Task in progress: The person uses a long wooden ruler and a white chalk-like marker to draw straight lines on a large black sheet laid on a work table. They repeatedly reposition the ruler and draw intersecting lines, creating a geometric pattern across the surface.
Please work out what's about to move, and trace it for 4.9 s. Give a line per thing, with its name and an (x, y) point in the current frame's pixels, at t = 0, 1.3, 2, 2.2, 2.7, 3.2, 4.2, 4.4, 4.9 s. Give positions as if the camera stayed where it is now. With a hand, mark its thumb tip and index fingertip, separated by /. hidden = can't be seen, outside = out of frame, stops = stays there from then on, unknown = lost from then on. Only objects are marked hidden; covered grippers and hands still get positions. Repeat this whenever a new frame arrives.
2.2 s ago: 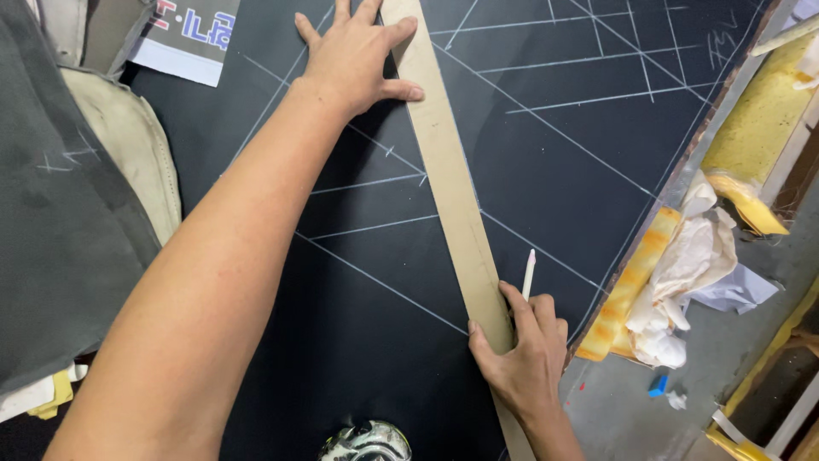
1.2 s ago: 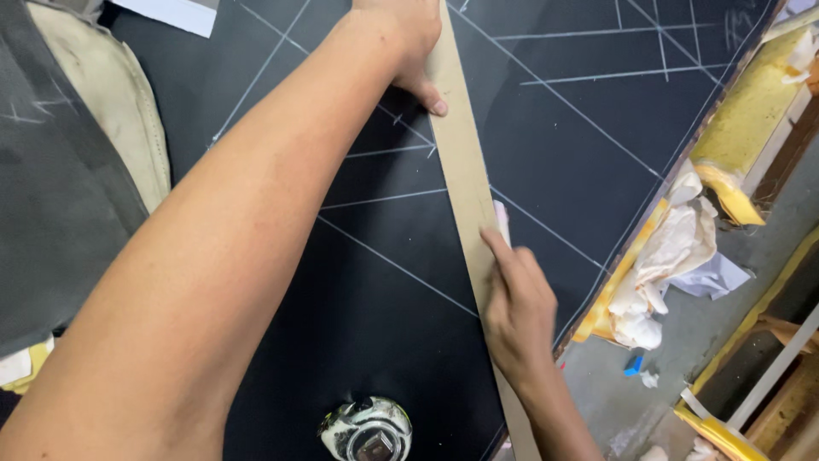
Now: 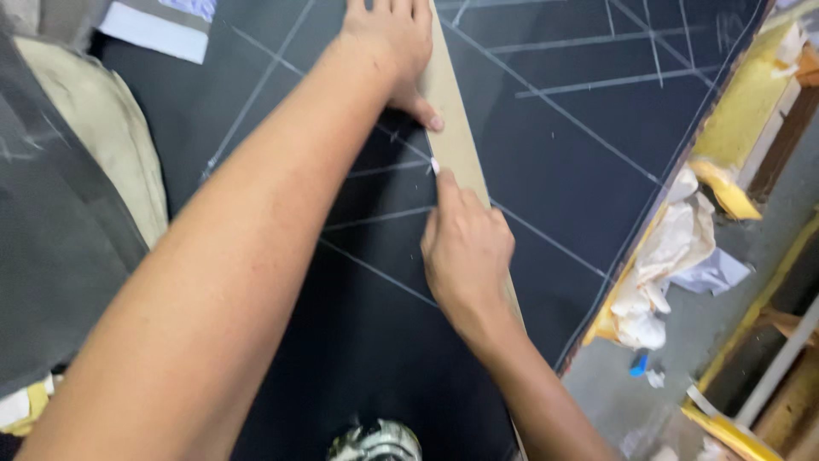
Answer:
long tan ruler: hidden (509, 219) (706, 137) (668, 95) (498, 220) (488, 226) (472, 227) stops
white chalk marker pencil: (436, 170) (605, 377) (716, 272) (770, 221) (641, 160) (630, 160) (643, 160) (623, 128) (528, 187)
right hand: (442, 214)/(448, 174) (557, 431)/(587, 394) (702, 351)/(748, 318) (692, 284)/(730, 243) (653, 221)/(639, 172) (643, 219)/(621, 164) (648, 208)/(628, 159) (623, 181)/(608, 141) (553, 233)/(517, 191)

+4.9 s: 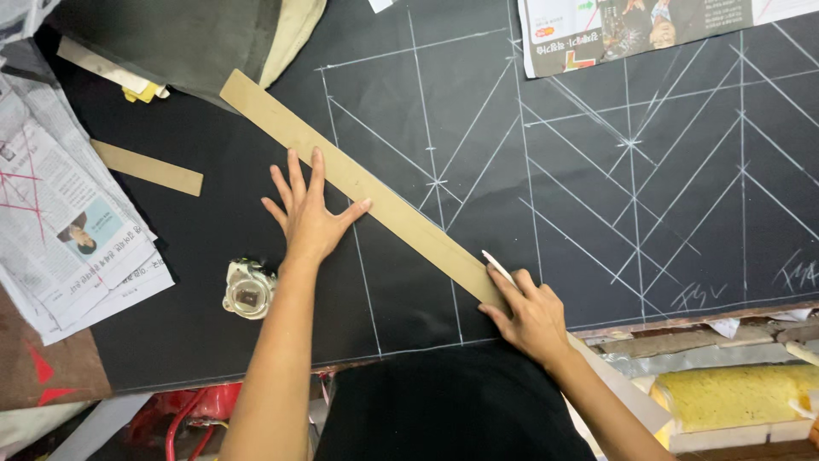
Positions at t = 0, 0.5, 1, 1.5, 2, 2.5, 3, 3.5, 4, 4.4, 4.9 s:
white chalk marker pencil: (499, 269) (500, 267) (499, 268) (482, 255) (434, 260) (435, 263) (430, 260) (364, 208) (422, 254) (452, 276) (454, 279)
left hand: (372, 206)/(316, 150) (374, 215)/(314, 149) (370, 211)/(313, 151) (372, 208)/(316, 150) (375, 205)/(337, 148) stops
right hand: (483, 308)/(490, 264) (483, 306)/(489, 264) (486, 307)/(490, 266) (486, 284)/(474, 258) (452, 283)/(439, 263) (451, 288)/(442, 265) (442, 285)/(432, 261) (377, 232)/(367, 203) (437, 279)/(427, 255) (468, 304)/(459, 278) (470, 305)/(461, 280)

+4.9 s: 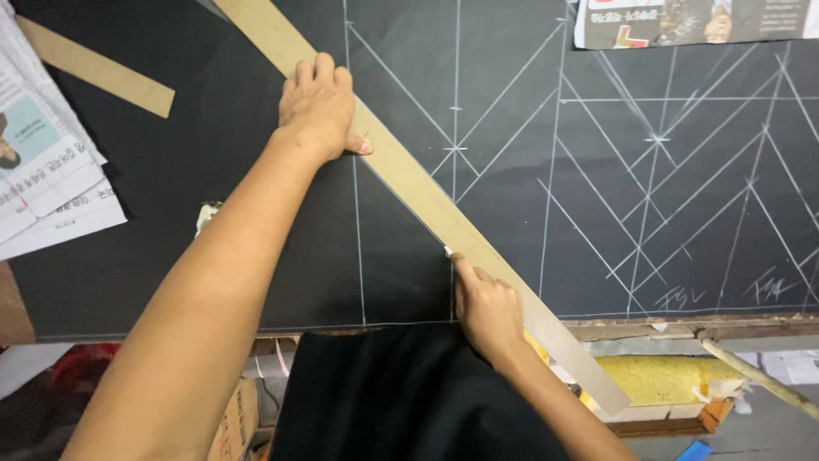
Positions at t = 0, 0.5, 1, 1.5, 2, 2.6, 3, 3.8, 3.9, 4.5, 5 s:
long tan ruler: (439, 213) (434, 209) (437, 211) (431, 203) (432, 205) (449, 221) (433, 241) (461, 241) stops
white chalk marker pencil: (449, 252) (448, 249) (452, 252) (446, 245) (549, 234) (525, 228) (498, 303) (420, 340) (421, 341) (416, 334) (417, 334)
left hand: (368, 153)/(339, 81) (366, 150)/(336, 80) (364, 145)/(334, 73) (358, 142)/(327, 67) (357, 140)/(328, 67) (359, 141)/(303, 80) (357, 114)/(341, 68) (539, 144)/(571, 109) stops
right hand: (461, 281)/(456, 254) (463, 280)/(456, 252) (463, 279)/(460, 258) (459, 274)/(454, 251) (537, 262)/(532, 238) (478, 273)/(504, 254) (469, 323)/(474, 314) (390, 328)/(413, 325) (390, 328)/(415, 325) (381, 325)/(412, 318) (380, 325)/(410, 319)

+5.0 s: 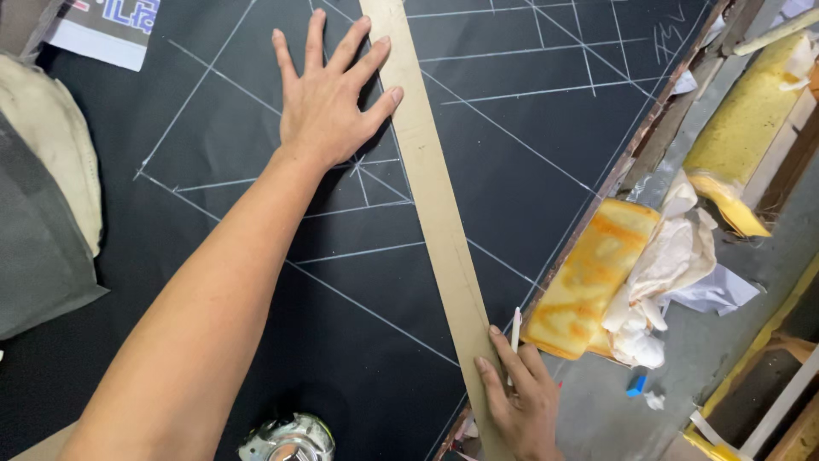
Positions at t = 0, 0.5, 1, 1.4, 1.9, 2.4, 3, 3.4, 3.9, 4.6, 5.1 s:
long tan ruler: (440, 225) (442, 225) (444, 219) (446, 214) (447, 222) (442, 226) (431, 227) (427, 231) (426, 232) (417, 234) (428, 232)
white chalk marker pencil: (516, 333) (497, 300) (431, 250) (420, 210) (426, 234) (472, 242) (485, 258) (476, 260) (525, 279) (490, 395) (503, 395)
left hand: (399, 94)/(384, 45) (400, 99)/(383, 46) (417, 160)/(385, 36) (419, 162)/(387, 37) (417, 160)/(386, 35) (413, 161)/(383, 33) (404, 161)/(379, 37) (399, 162)/(374, 37) (400, 164)/(375, 41) (401, 129)/(381, 66) (400, 119)/(384, 61)
right hand: (481, 363)/(495, 330) (491, 338)/(485, 300) (435, 266)/(437, 251) (425, 238)/(428, 215) (432, 260)/(434, 241) (480, 260)/(482, 242) (489, 275)/(487, 254) (483, 277)/(481, 252) (506, 328)/(508, 285) (435, 432)/(476, 389) (454, 427)/(487, 385)

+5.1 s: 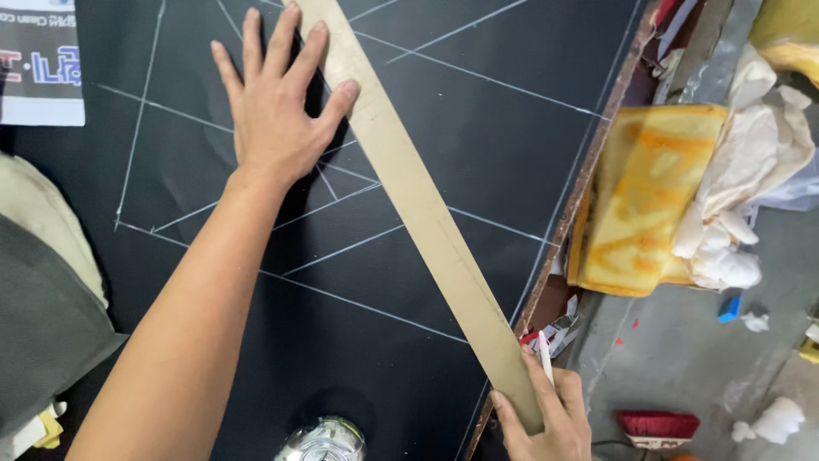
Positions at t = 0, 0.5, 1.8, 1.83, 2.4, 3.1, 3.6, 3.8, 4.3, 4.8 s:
white chalk marker pencil: (545, 359) (549, 356) (559, 353) (558, 352) (558, 353) (499, 233) (454, 204) (398, 104) (402, 111) (462, 205)
left hand: (355, 89)/(321, 29) (358, 91)/(320, 32) (343, 82)/(322, 31) (343, 82)/(322, 31) (361, 107)/(323, 31) (372, 136)/(322, 29) stops
right hand: (498, 398)/(524, 350) (501, 400)/(530, 354) (511, 383)/(541, 349) (511, 385)/(540, 350) (509, 393)/(537, 353) (511, 262)/(503, 225) (475, 221)/(460, 193) (429, 131)/(405, 101) (442, 132)/(411, 108) (511, 239)/(479, 204)

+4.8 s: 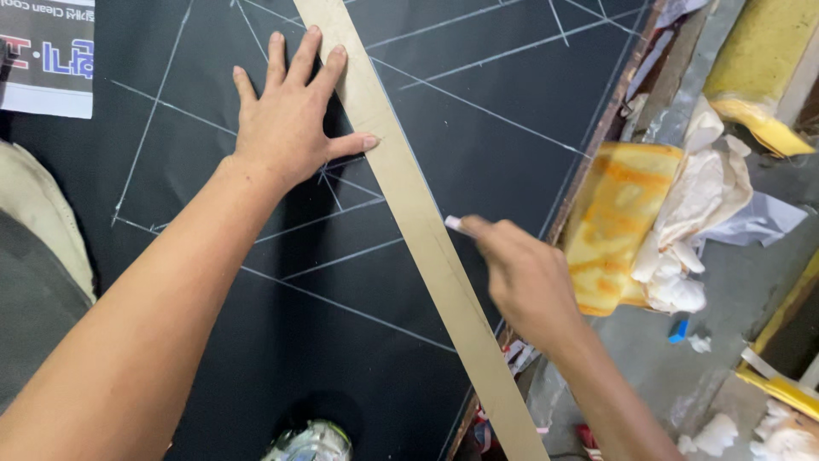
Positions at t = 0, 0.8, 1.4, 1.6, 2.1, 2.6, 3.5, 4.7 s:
long tan ruler: (417, 218) (510, 182) (542, 227) (540, 194) (496, 204) (480, 202) (461, 209) (410, 224)
white chalk marker pencil: (456, 224) (633, 308) (657, 216) (652, 141) (619, 131) (620, 123) (620, 124) (378, 205)
left hand: (376, 152)/(338, 49) (317, 173)/(287, 134) (313, 207)/(253, 175) (314, 228)/(252, 211) (336, 266)/(263, 277) (335, 260)/(263, 276) (368, 242)/(259, 276) (377, 239)/(263, 276)
right hand: (498, 258)/(471, 224) (588, 373)/(614, 322) (656, 285)/(641, 229) (672, 203)/(641, 155) (640, 182)/(606, 138) (644, 175)/(609, 133) (653, 175)/(612, 135) (408, 186)/(383, 195)

